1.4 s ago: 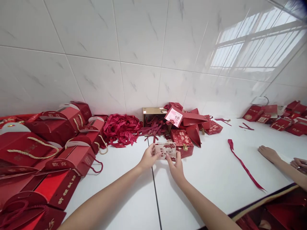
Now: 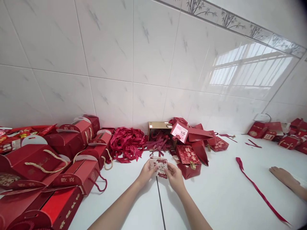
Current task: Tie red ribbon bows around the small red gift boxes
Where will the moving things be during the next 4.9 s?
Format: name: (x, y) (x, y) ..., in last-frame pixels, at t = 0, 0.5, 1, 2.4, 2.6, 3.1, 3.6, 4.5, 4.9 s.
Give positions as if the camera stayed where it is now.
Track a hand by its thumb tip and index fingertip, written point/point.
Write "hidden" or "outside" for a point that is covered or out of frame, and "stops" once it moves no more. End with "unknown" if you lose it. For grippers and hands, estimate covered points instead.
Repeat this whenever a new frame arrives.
stack of printed paper cards: (160, 167) (170, 100) (158, 122) (162, 124) stops
small dark red gift box with cord handle: (80, 176) (80, 176) (80, 176) (96, 179) (117, 188) (137, 210) (141, 214) (143, 216) (144, 216)
left hand: (159, 164)/(157, 160) (153, 161)/(152, 159) (154, 164)/(153, 161) (107, 173)/(103, 170) (122, 190)/(122, 180) (142, 229)/(145, 204) (144, 223)/(150, 208) (146, 203)/(152, 197) (146, 200)/(148, 203)
right hand: (164, 167)/(163, 162) (171, 113)/(170, 108) (160, 130)/(157, 123) (155, 170)/(153, 166) (147, 162)/(148, 159) (149, 136)/(147, 138) unknown

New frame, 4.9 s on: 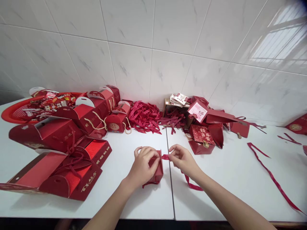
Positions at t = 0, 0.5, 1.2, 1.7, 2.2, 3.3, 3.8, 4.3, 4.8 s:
small dark red gift box with cord handle: (154, 167) (150, 168) (146, 172) (147, 170) (150, 168) stops
red satin ribbon: (185, 172) (166, 164) (147, 180) (144, 164) (153, 158) (156, 158) (153, 158) (150, 161) (152, 159)
left hand: (156, 158)/(158, 160) (142, 165)/(141, 159) (131, 166)/(128, 160) (128, 160)/(127, 167) (139, 155)/(140, 161) (131, 153)/(135, 155) (126, 135)/(124, 133) (141, 128)/(144, 128) (154, 137)/(154, 140)
right hand: (169, 155)/(169, 152) (182, 152)/(179, 153) (139, 159)/(137, 163) (150, 152)/(148, 147) (165, 160)/(165, 155) (183, 158)/(174, 158) (190, 141)/(186, 139) (176, 123)/(169, 121) (153, 137)/(145, 131)

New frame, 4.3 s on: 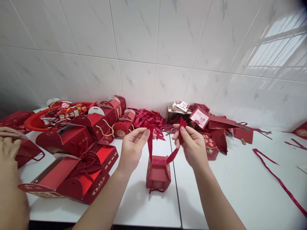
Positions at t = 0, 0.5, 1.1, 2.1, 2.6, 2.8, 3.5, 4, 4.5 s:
small dark red gift box with cord handle: (158, 173) (158, 173) (158, 173) (158, 173) (158, 173) (158, 173) (157, 183) (222, 164) (222, 164)
red satin ribbon: (159, 161) (159, 159) (153, 149) (157, 164) (158, 164) (158, 167) (157, 172) (153, 174) (157, 174)
left hand: (150, 132)/(152, 132) (161, 140)/(161, 143) (146, 131)/(154, 154) (144, 163)/(143, 162) (142, 161)/(141, 164) (144, 177)/(143, 179) (152, 177)/(161, 179) (142, 170)/(145, 171) (141, 171)/(141, 176)
right hand: (180, 128)/(174, 126) (161, 139)/(153, 135) (171, 147)/(153, 146) (178, 165)/(175, 157) (176, 171)/(182, 174) (176, 165)/(178, 173) (161, 181)/(162, 181) (169, 179)/(171, 181) (175, 180)/(174, 172)

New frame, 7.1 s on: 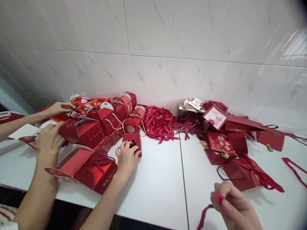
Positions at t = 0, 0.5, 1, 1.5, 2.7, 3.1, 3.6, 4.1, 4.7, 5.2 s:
small red gift box with bright red lid: (132, 144) (166, 175) (167, 174) (168, 175) (163, 175) (161, 178) (164, 181) (167, 178) stops
red satin ribbon: hidden (197, 210) (197, 213) (198, 213) (175, 177) (172, 198) (178, 201) (174, 171) (176, 173) (171, 170)
left hand: (139, 150)/(140, 151) (166, 191)/(168, 180) (165, 171)/(171, 170) (165, 172)/(172, 169) (153, 165)/(154, 162) (154, 168)/(154, 160) (154, 173)/(156, 162) (149, 162)/(149, 161) (158, 162)/(152, 169) (158, 161)/(152, 166)

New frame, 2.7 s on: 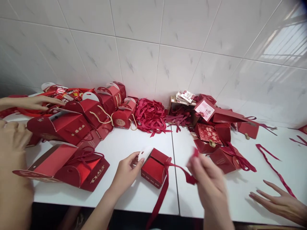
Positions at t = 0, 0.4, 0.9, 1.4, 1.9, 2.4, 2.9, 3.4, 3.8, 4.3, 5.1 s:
small red gift box with bright red lid: (155, 167) (153, 171) (156, 174) (159, 170) (161, 170) (160, 169) (160, 172) stops
red satin ribbon: (167, 169) (164, 188) (170, 191) (166, 163) (168, 164) (163, 162) (161, 160) (166, 160) (170, 142) (169, 146) (161, 148)
left hand: (144, 159)/(145, 155) (146, 162)/(145, 154) (146, 166)/(148, 156) (140, 156)/(141, 154) (150, 155)/(144, 163) (150, 154)/(143, 159) (144, 152)/(149, 152) (140, 134)/(141, 136) (169, 141)/(168, 139) (162, 145)/(157, 141) (158, 139)/(162, 139)
right hand: (195, 164)/(190, 176) (155, 157)/(154, 166) (153, 158)/(153, 161) (175, 172)/(174, 171) (185, 165)/(188, 164) (177, 165)/(180, 168) (183, 161)/(174, 169) (207, 146)/(201, 142) (167, 149)/(162, 143) (172, 142)/(160, 146) (173, 147)/(160, 135)

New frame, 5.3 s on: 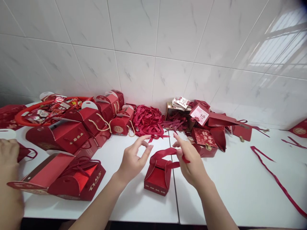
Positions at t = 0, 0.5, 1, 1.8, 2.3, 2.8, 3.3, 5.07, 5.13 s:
small red gift box with bright red lid: (157, 178) (157, 178) (157, 178) (157, 178) (157, 178) (157, 178) (162, 185) (258, 163) (258, 163)
red satin ribbon: (164, 154) (167, 162) (166, 161) (165, 172) (167, 173) (165, 174) (163, 177) (265, 155) (265, 155)
left hand: (151, 147)/(148, 138) (165, 170)/(169, 163) (158, 159)/(165, 173) (143, 167)/(139, 169) (147, 162)/(146, 166) (160, 173)/(162, 181) (158, 179)/(168, 182) unknown
right hand: (179, 151)/(174, 134) (179, 153)/(172, 152) (175, 155)/(167, 152) (199, 170)/(201, 161) (181, 178)/(186, 179) (171, 174)/(169, 177) (166, 183)/(165, 184) (193, 160)/(195, 154) (181, 152)/(180, 147)

